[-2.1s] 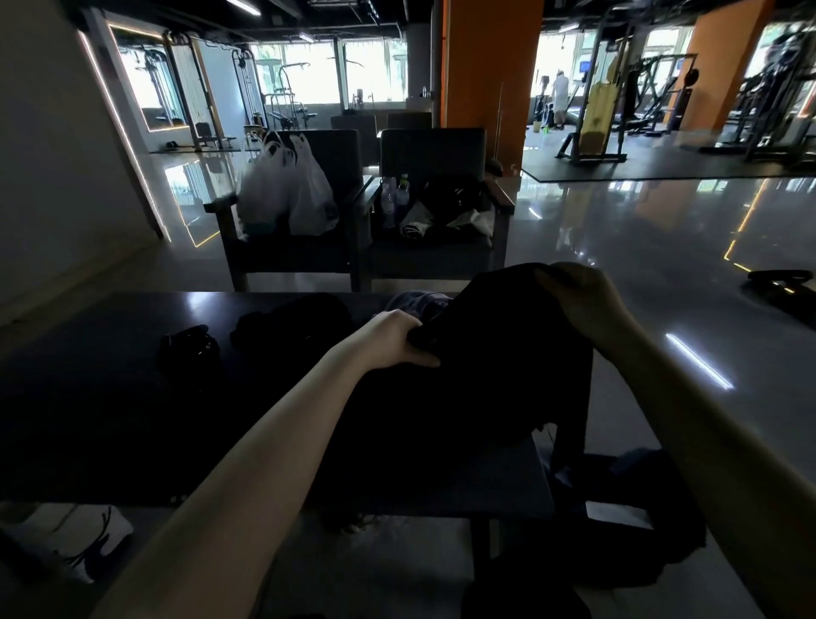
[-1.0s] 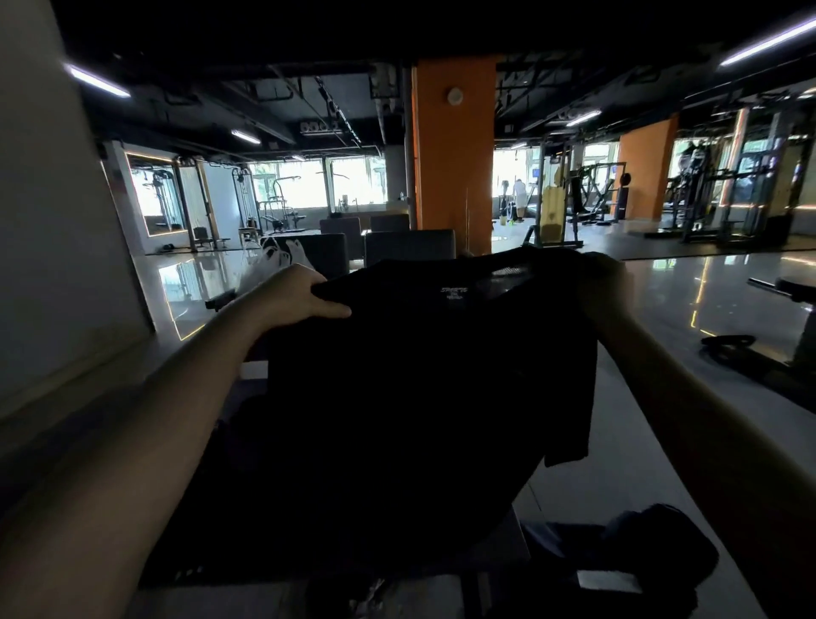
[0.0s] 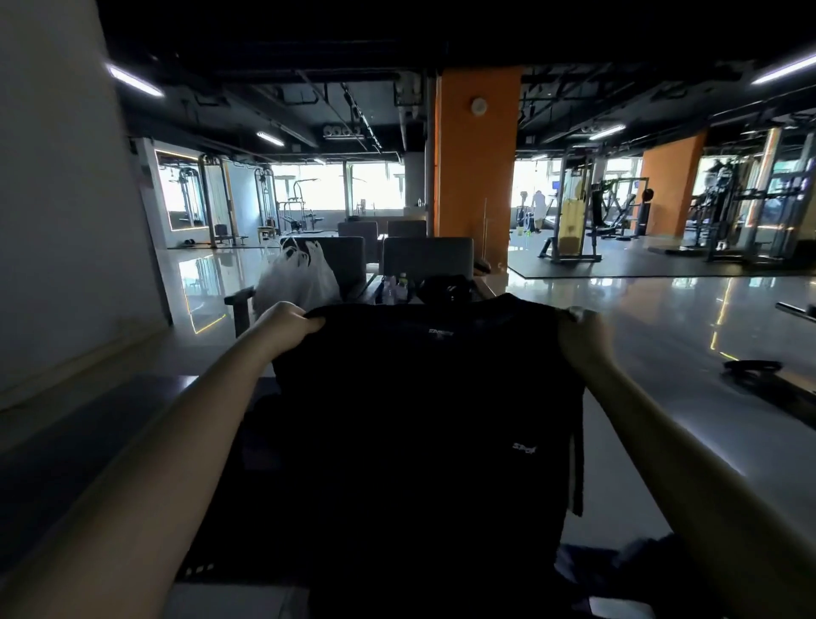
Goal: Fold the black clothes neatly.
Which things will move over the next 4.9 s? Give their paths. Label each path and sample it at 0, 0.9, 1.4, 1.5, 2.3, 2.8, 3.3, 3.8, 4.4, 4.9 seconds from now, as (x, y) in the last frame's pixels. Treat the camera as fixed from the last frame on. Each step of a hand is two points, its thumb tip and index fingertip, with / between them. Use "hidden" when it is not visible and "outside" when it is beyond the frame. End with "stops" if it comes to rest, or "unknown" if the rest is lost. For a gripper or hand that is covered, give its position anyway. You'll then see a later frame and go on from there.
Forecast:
black sports T-shirt: (433, 466) (411, 478) (419, 494) (419, 498) (436, 522) (446, 521) (445, 510) (450, 507) (437, 505) (425, 513)
left hand: (325, 324)/(309, 341) (343, 395)/(336, 403) (372, 420)/(367, 408) (383, 439)/(378, 424) (398, 486)/(390, 472) (467, 431)/(460, 418) (480, 430)/(483, 408) (473, 403)/(478, 406) (439, 409)/(449, 416) (433, 423)/(436, 410)
right hand: (563, 316)/(565, 334) (481, 387)/(481, 400) (473, 416)/(477, 414) (465, 424)/(468, 421) (493, 482)/(497, 474) (518, 464)/(519, 457) (508, 455)/(503, 455) (546, 488)/(543, 485) (472, 489)/(473, 492) (443, 503)/(442, 510)

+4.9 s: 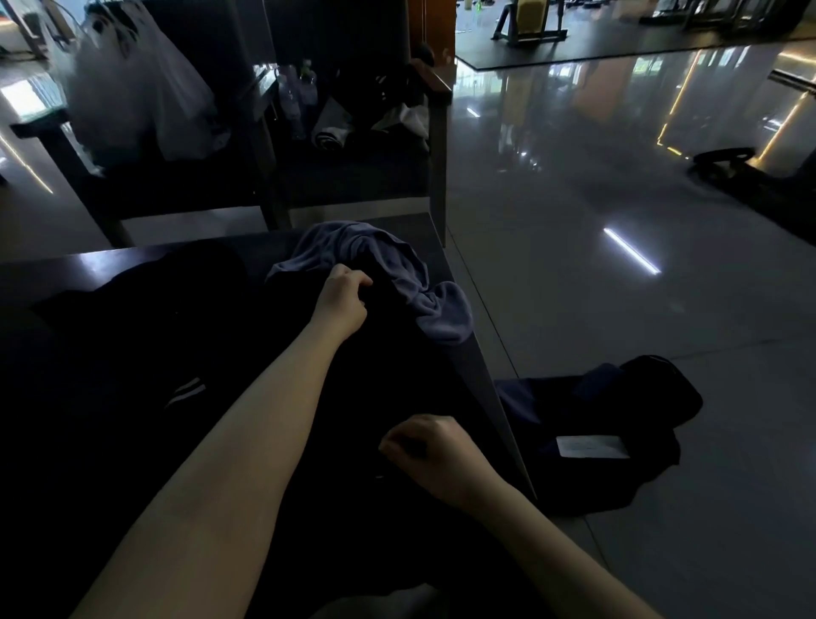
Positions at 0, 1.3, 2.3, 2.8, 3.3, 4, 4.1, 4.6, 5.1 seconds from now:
black sports T-shirt: (357, 440) (318, 454) (305, 427) (325, 442) (340, 442) (354, 434) (354, 438) (367, 432) (368, 436)
left hand: (359, 298)/(364, 275) (215, 384)/(197, 380) (215, 372)/(218, 352) (234, 408)/(246, 402) (252, 425)/(259, 416) (269, 340)/(253, 337) (268, 342)/(262, 348) (264, 312)/(259, 322) (291, 376)/(276, 345)
right hand: (380, 442)/(381, 440) (331, 399)/(327, 375) (244, 333)/(232, 332) (275, 313)/(284, 320) (298, 338)/(286, 319) (385, 288)/(410, 287) (394, 285)/(406, 288) (438, 286)/(430, 287) (416, 339)/(438, 310)

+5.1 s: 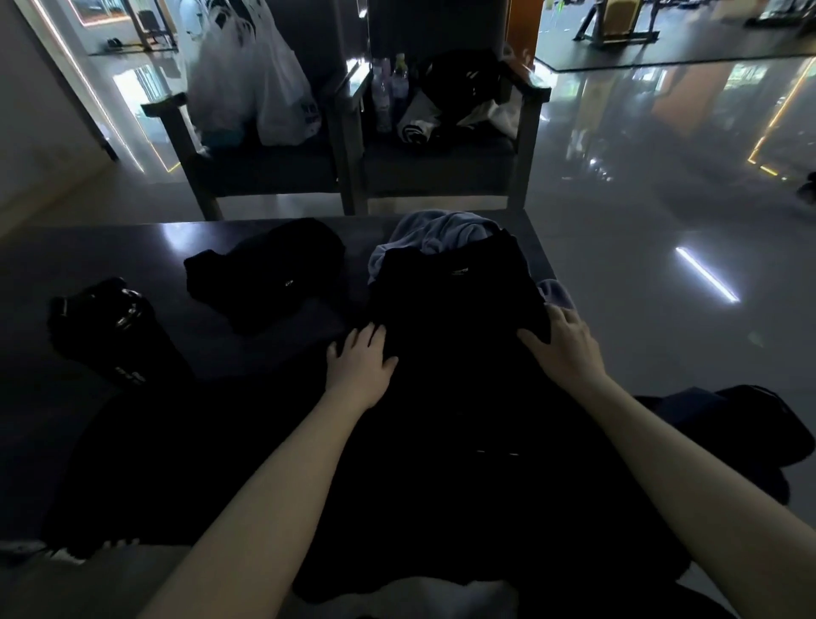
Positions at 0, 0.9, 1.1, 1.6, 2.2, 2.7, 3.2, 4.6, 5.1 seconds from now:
black sports T-shirt: (465, 421) (478, 473) (477, 482) (469, 461) (464, 452) (472, 514) (485, 537) (458, 389) (457, 386)
left hand: (396, 352)/(381, 322) (378, 532)/(367, 484) (356, 561)/(343, 514) (322, 556)/(280, 535) outside/(343, 608) outside/(316, 592) (243, 538)/(230, 524) (335, 382)/(353, 346) (326, 298)/(319, 305)
right hand: (523, 332)/(545, 306) (614, 512)/(638, 466) (619, 532)/(653, 495) (642, 578)/(634, 567) outside (652, 591)/(633, 599) (748, 515)/(745, 504) (576, 382)/(570, 377) (631, 310)/(622, 324)

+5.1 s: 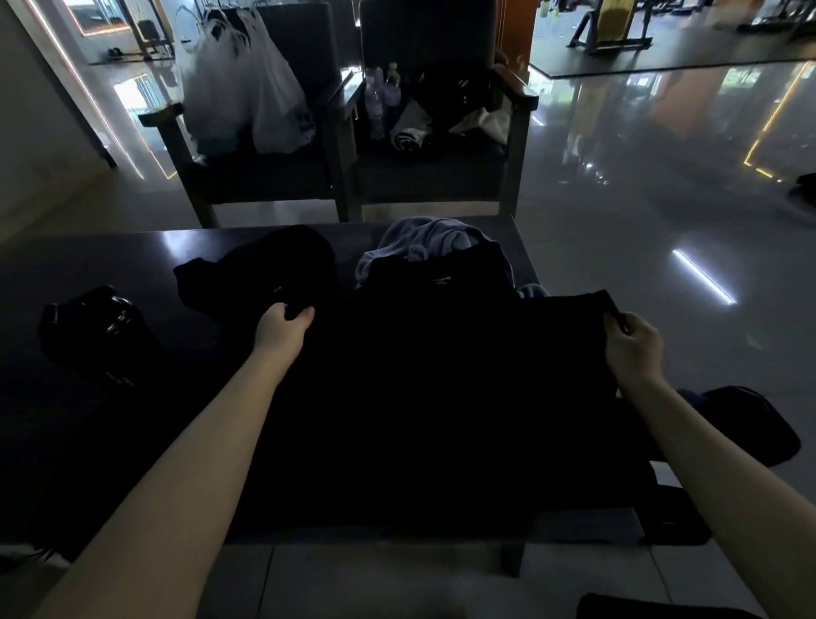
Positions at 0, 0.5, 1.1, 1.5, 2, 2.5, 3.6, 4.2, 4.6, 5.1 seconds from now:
black sports T-shirt: (440, 389) (439, 388) (451, 390) (463, 399) (474, 404) (473, 406) (478, 426) (457, 410) stops
left hand: (311, 304)/(305, 311) (291, 331)/(282, 324) (370, 399)/(356, 359) (381, 453)/(371, 411) (415, 501)/(395, 435) (344, 525)/(362, 469) (270, 383)/(286, 379) (316, 356)/(317, 338) (403, 403)/(392, 370) (394, 415)/(378, 380)
right hand: (609, 314)/(601, 328) (584, 323)/(584, 334) (578, 399)/(593, 421) (637, 453)/(643, 443) (669, 479)/(666, 444) (648, 494)/(613, 439) (697, 381)/(677, 361) (605, 373)/(606, 361) (537, 389)/(546, 349) (523, 417)/(527, 377)

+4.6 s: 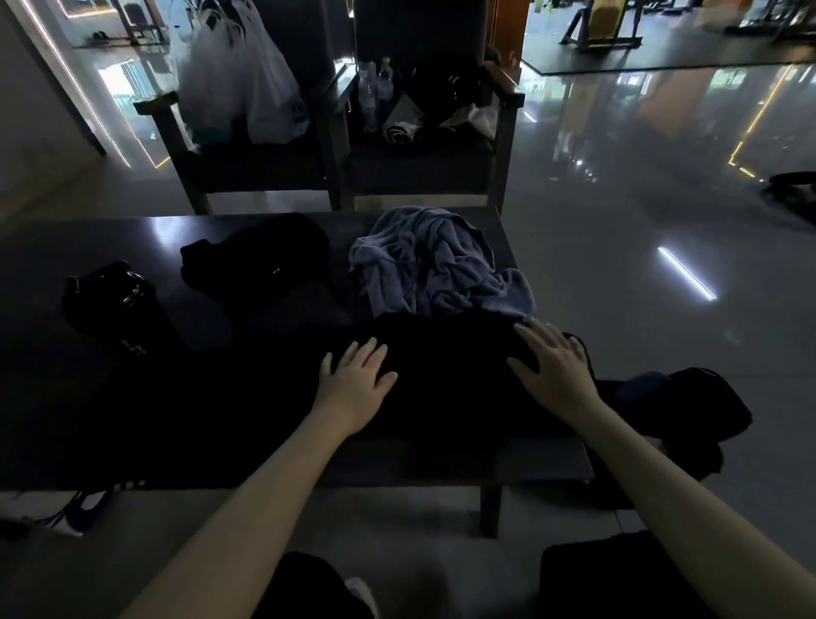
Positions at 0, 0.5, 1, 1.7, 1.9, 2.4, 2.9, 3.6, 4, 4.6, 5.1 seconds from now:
black sports T-shirt: (440, 376) (441, 377) (443, 384) (452, 381) (480, 379) (480, 383) (484, 386) (428, 399) (438, 402) (436, 399) (398, 403)
left hand: (391, 369)/(381, 341) (383, 379)/(368, 351) (350, 408)/(348, 436) (360, 368)/(357, 366) (416, 408)/(432, 394) (426, 418)/(419, 363) (426, 386)/(395, 378) (376, 402)/(346, 365) (390, 412)/(360, 377) (397, 412)/(361, 380) (363, 404)/(351, 380)
right hand: (509, 357)/(518, 323) (497, 382)/(502, 348) (474, 416)/(475, 376) (479, 415)/(476, 383) (496, 379)/(483, 383) (473, 370)/(488, 339) (492, 385)/(497, 355) (478, 388)/(499, 357) (525, 411)/(558, 406) (505, 388)/(517, 386) (427, 437)/(414, 404)

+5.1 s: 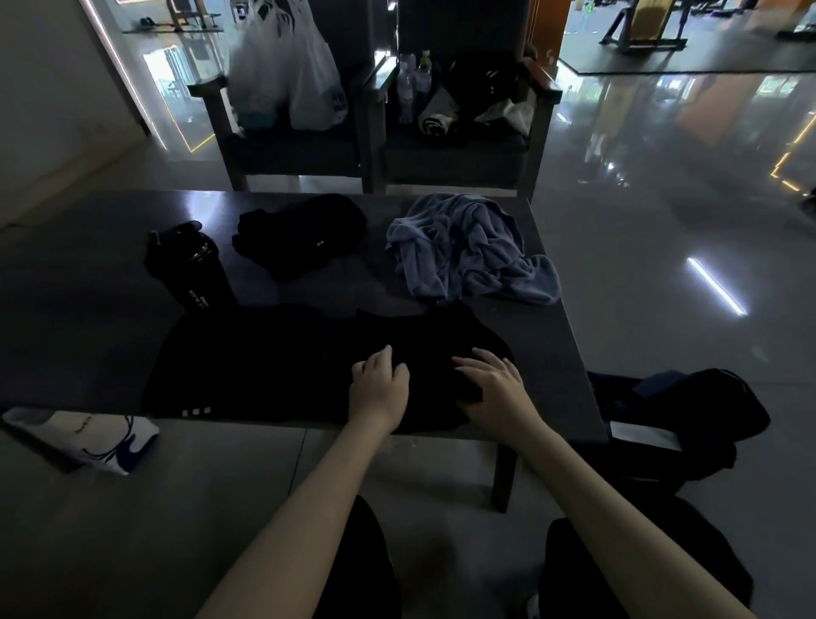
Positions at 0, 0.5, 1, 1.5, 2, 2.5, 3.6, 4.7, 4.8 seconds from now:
black sports T-shirt: (431, 364) (439, 365) (446, 367) (437, 368) (427, 371) (438, 376) (440, 381) (296, 315) (261, 320)
left hand: (400, 362)/(388, 342) (429, 377)/(421, 352) (432, 362)/(426, 346) (439, 397)/(406, 356) (420, 407)/(385, 341) (426, 378)/(414, 360) (414, 363)/(404, 341) (239, 298)/(235, 305) (199, 294)/(192, 299)
right hand: (456, 395)/(446, 366) (486, 367)/(517, 345) (488, 376)/(494, 351) (474, 377)/(460, 350) (448, 433)/(447, 396) (486, 414)/(470, 387) (466, 352)/(500, 358) (333, 280)/(346, 284) (302, 283)/(314, 294)

